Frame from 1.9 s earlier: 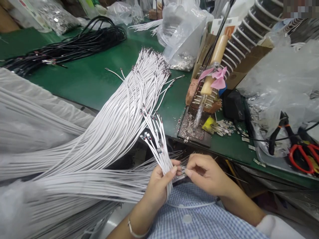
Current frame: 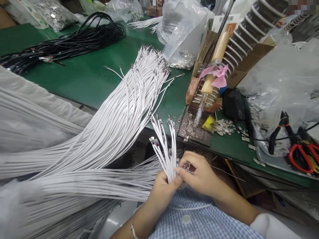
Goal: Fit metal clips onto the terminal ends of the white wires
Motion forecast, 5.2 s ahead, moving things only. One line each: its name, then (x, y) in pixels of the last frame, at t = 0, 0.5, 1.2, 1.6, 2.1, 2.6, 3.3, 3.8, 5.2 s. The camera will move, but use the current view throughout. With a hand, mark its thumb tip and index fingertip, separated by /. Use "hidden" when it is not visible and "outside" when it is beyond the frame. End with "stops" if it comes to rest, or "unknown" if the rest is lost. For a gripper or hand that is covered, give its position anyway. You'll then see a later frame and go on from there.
bunch of white wires with metal connectors: (167, 157) (166, 157) (163, 153) (168, 156) (164, 152) (166, 150) (162, 153) (162, 153) (155, 152)
left hand: (182, 176)/(181, 180) (181, 175)/(181, 180) (173, 165)/(175, 168) (177, 173)/(174, 177) (174, 166)/(176, 177) (178, 173)/(174, 166) (163, 166)/(172, 167) (181, 178)/(173, 171) (169, 178)/(165, 169)
right hand: (178, 169)/(182, 172) (179, 168)/(184, 173) (188, 171)/(186, 166) (184, 166)/(184, 167) (193, 189)/(194, 195) (170, 184)/(164, 180) (187, 172)/(185, 173) (179, 185)/(178, 183) (190, 169)/(187, 169)

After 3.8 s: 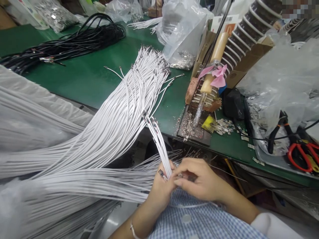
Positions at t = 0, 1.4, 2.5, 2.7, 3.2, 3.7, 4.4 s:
bunch of white wires with metal connectors: (162, 153) (155, 152) (162, 134) (164, 130) (165, 124) (164, 124) (164, 140)
left hand: (181, 177)/(173, 171) (169, 177)/(165, 168) (182, 150)/(170, 152) (184, 144)/(172, 146) (186, 138)/(173, 140) (186, 139)/(173, 140) (166, 149)/(172, 160)
right hand: (178, 184)/(177, 182) (190, 168)/(186, 168) (201, 152)/(202, 154) (200, 149)/(198, 151) (201, 143)/(200, 145) (202, 144)/(201, 146) (194, 171)/(192, 174)

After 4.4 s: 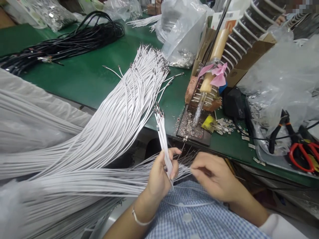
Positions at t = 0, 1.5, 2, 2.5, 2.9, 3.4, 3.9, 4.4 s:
bunch of white wires with metal connectors: (163, 141) (158, 152) (161, 153) (167, 159) (167, 159) (176, 165) (175, 164) (173, 166)
left hand: (165, 150)/(171, 160) (173, 159)/(176, 160) (172, 161)/(178, 159) (180, 172)/(180, 178) (175, 167)/(182, 176) (187, 176)/(188, 184) (182, 175)/(191, 181) (183, 176)/(183, 193)
right hand: (193, 172)/(192, 175) (203, 169)/(204, 170) (197, 169)/(202, 171) (190, 165)/(191, 170) (193, 165)/(200, 175) (198, 161)/(199, 160) (201, 158)/(200, 161) (200, 161)/(198, 160)

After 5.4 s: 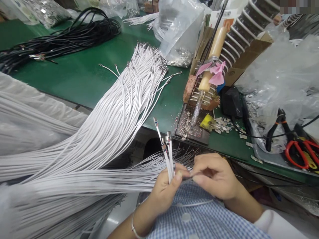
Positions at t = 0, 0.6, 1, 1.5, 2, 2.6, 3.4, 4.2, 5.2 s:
bunch of white wires with metal connectors: (169, 162) (162, 162) (160, 161) (173, 165) (177, 167) (171, 167) (168, 165) (170, 168) (165, 134)
left hand: (180, 174)/(191, 178) (179, 175)/(181, 178) (167, 173)/(183, 176) (174, 172)/(184, 174) (179, 174)/(183, 176) (176, 170)/(176, 176) (175, 169)/(177, 175) (182, 169)/(182, 173) (179, 138)/(178, 143)
right hand: (195, 181)/(191, 180) (190, 176)/(188, 175) (194, 176)/(191, 176) (193, 168)/(192, 173) (195, 158)/(197, 162) (195, 161)/(196, 163) (197, 165)/(190, 158) (197, 168)/(191, 161) (199, 144)/(198, 146)

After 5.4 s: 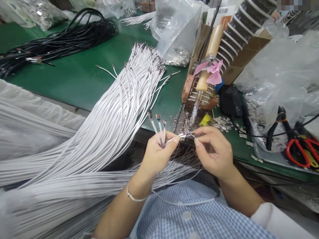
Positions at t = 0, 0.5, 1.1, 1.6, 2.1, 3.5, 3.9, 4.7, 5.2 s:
bunch of white wires with metal connectors: (162, 135) (162, 134) (162, 134) (162, 136) (163, 134) (166, 144) (172, 160) (173, 147) (173, 142)
left hand: (178, 138)/(177, 143) (178, 137)/(177, 143) (178, 138)/(177, 144) (178, 139)/(175, 146) (177, 137)/(175, 143) (179, 149)/(177, 155) (182, 161)/(185, 160) (180, 147)/(183, 146) (180, 142)/(183, 142)
right hand: (199, 144)/(197, 147) (199, 143)/(197, 145) (199, 143)/(198, 146) (198, 145)/(197, 148) (198, 144)/(197, 146) (201, 152)/(199, 153) (201, 151)/(199, 152) (198, 144)/(197, 145) (198, 139)/(197, 141)

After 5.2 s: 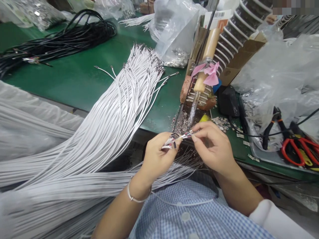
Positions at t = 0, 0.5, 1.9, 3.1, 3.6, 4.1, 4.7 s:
bunch of white wires with metal connectors: (171, 142) (172, 147) (174, 167) (176, 172) (177, 171) (179, 170) (176, 148)
left hand: (179, 142)/(181, 142) (179, 147)/(182, 146) (185, 165)/(185, 170) (186, 171)/(185, 176) (185, 172)/(184, 176) (184, 173)/(187, 173) (181, 150)/(182, 151)
right hand: (196, 139)/(195, 141) (195, 146)/(194, 148) (195, 160)/(194, 163) (197, 161)/(196, 166) (195, 165)/(192, 164) (196, 164)/(192, 165) (196, 150)/(197, 151)

